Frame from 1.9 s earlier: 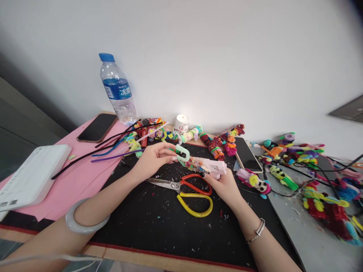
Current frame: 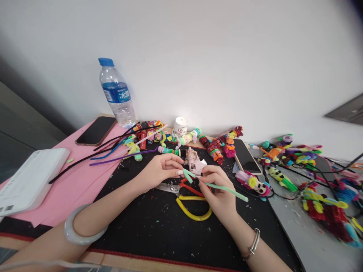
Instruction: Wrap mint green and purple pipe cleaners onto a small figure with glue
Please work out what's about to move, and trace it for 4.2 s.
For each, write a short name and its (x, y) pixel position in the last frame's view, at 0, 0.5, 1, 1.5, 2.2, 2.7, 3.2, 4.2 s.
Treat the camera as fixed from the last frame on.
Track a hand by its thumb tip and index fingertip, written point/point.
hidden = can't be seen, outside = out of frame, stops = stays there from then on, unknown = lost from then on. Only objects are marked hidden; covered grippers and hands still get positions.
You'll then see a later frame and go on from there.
mint green pipe cleaner: (211, 185) (208, 191) (207, 191) (210, 187) (212, 182) (211, 181) (213, 181) (206, 179)
left hand: (184, 173)/(183, 164) (183, 172)/(183, 163) (182, 170)/(183, 165) (185, 171)/(184, 165) (186, 179)/(187, 169) (184, 176)/(187, 174) (186, 178)/(186, 177) (183, 167)/(181, 166)
right hand: (202, 179)/(201, 185) (198, 184)/(196, 192) (195, 185)/(196, 194) (197, 180)/(200, 188) (199, 178)/(203, 185) (197, 179)/(202, 184) (197, 179)/(202, 184) (199, 177)/(195, 176)

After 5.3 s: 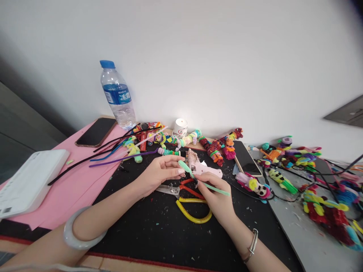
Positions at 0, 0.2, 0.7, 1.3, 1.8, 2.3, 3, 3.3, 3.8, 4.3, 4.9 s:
mint green pipe cleaner: (203, 184) (202, 183) (196, 190) (196, 192) (177, 187) (175, 192) (179, 186) (185, 185) (184, 184) (180, 190) (175, 190)
pale pink glue gun: (200, 167) (200, 167) (200, 167) (200, 167) (200, 167) (202, 167) (210, 162) (212, 163) (213, 167) (206, 173) (205, 173)
left hand: (184, 171)/(185, 160) (184, 168)/(186, 166) (186, 172)/(183, 175) (184, 166)/(181, 170) (180, 162)/(183, 152) (183, 170)/(182, 165) (178, 159)/(179, 166) (179, 160)/(182, 157) stops
right hand: (198, 181)/(193, 178) (198, 182)/(193, 179) (191, 190)/(186, 187) (189, 191)/(185, 191) (208, 172)/(206, 160) (206, 175)/(204, 161) (211, 171)/(209, 161) (209, 171)/(208, 164) (209, 174)/(207, 171) (202, 179)/(202, 180) (203, 180)/(206, 180)

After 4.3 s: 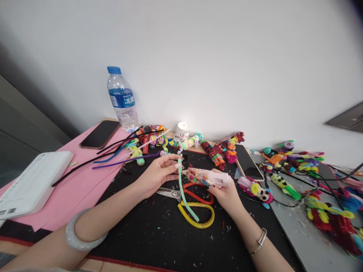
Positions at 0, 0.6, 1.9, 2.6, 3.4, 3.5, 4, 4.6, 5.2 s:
mint green pipe cleaner: (182, 193) (178, 194) (169, 196) (169, 195) (169, 195) (168, 196) (169, 192) (176, 194) (195, 197)
pale pink glue gun: (209, 178) (208, 177) (210, 176) (209, 177) (209, 176) (210, 176) (214, 168) (203, 172) (203, 172)
left hand: (181, 165)/(182, 159) (181, 165)/(183, 159) (182, 167)/(184, 163) (181, 165)/(182, 161) (182, 166)/(182, 163) (182, 166)/(183, 163) (180, 165)/(182, 160) (181, 165)/(183, 160) (188, 172)/(189, 163)
right hand: (204, 183)/(204, 183) (205, 184)/(209, 184) (208, 181)/(205, 177) (207, 184)/(213, 184) (206, 183)/(210, 181) (207, 182)/(210, 180) (212, 176)/(212, 171) (195, 191)/(191, 175) (195, 196)/(187, 193)

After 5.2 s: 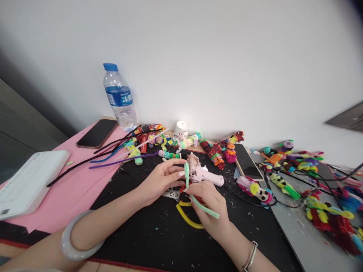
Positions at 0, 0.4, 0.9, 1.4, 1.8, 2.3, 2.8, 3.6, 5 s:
mint green pipe cleaner: (193, 197) (194, 196) (197, 195) (199, 193) (205, 188) (206, 184) (204, 183) (202, 189) (202, 185)
left hand: (186, 172)/(187, 163) (185, 173)/(186, 161) (185, 172)/(185, 161) (186, 174)/(186, 164) (190, 183)/(193, 174) (191, 194)/(198, 184) (189, 194)/(195, 191) (183, 200)/(192, 195) (184, 194)/(191, 190)
right hand: (193, 196)/(185, 194) (194, 195)/(185, 192) (196, 192)/(186, 190) (197, 191)/(191, 190) (203, 186)/(202, 188) (204, 184)/(202, 188) (201, 183)/(201, 184) (196, 190)/(196, 205) (197, 186)/(197, 199)

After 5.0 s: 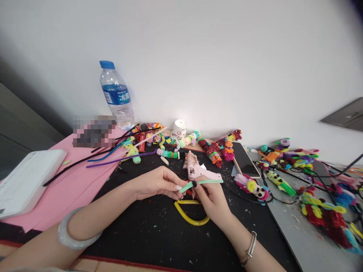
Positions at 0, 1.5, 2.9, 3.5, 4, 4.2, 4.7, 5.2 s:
mint green pipe cleaner: (200, 182) (204, 184) (203, 189) (207, 181) (206, 183) (207, 180) (206, 181) (205, 184)
left hand: (182, 192)/(189, 188) (190, 185)/(190, 182) (190, 188)/(187, 186) (188, 180)/(189, 181) (187, 182)/(187, 182) (187, 179)/(189, 178) (185, 176)/(187, 173) (184, 177)/(187, 174)
right hand: (195, 183)/(195, 196) (197, 184)/(194, 190) (194, 188)/(190, 192) (200, 180)/(198, 187) (199, 182)/(196, 189) (200, 181)/(197, 188) (202, 182)/(198, 180) (199, 183)/(194, 178)

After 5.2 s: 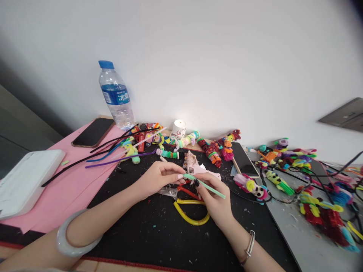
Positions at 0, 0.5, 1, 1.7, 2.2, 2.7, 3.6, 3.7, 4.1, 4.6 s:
mint green pipe cleaner: (204, 184) (195, 187) (196, 186) (189, 181) (189, 181) (186, 183) (179, 178) (179, 178) (178, 179) (176, 178)
left hand: (184, 177)/(187, 174) (182, 168)/(185, 166) (185, 174)/(185, 164) (181, 168)/(181, 162) (181, 169)/(181, 163) (180, 168)/(180, 161) (177, 163)/(179, 155) stops
right hand: (198, 183)/(194, 178) (195, 189)/(187, 181) (195, 185)/(187, 179) (195, 185)/(187, 179) (195, 185)/(186, 181) (193, 190)/(184, 182) (234, 159)/(244, 152) (234, 159)/(244, 152) (217, 177)/(209, 160) (207, 180)/(202, 166)

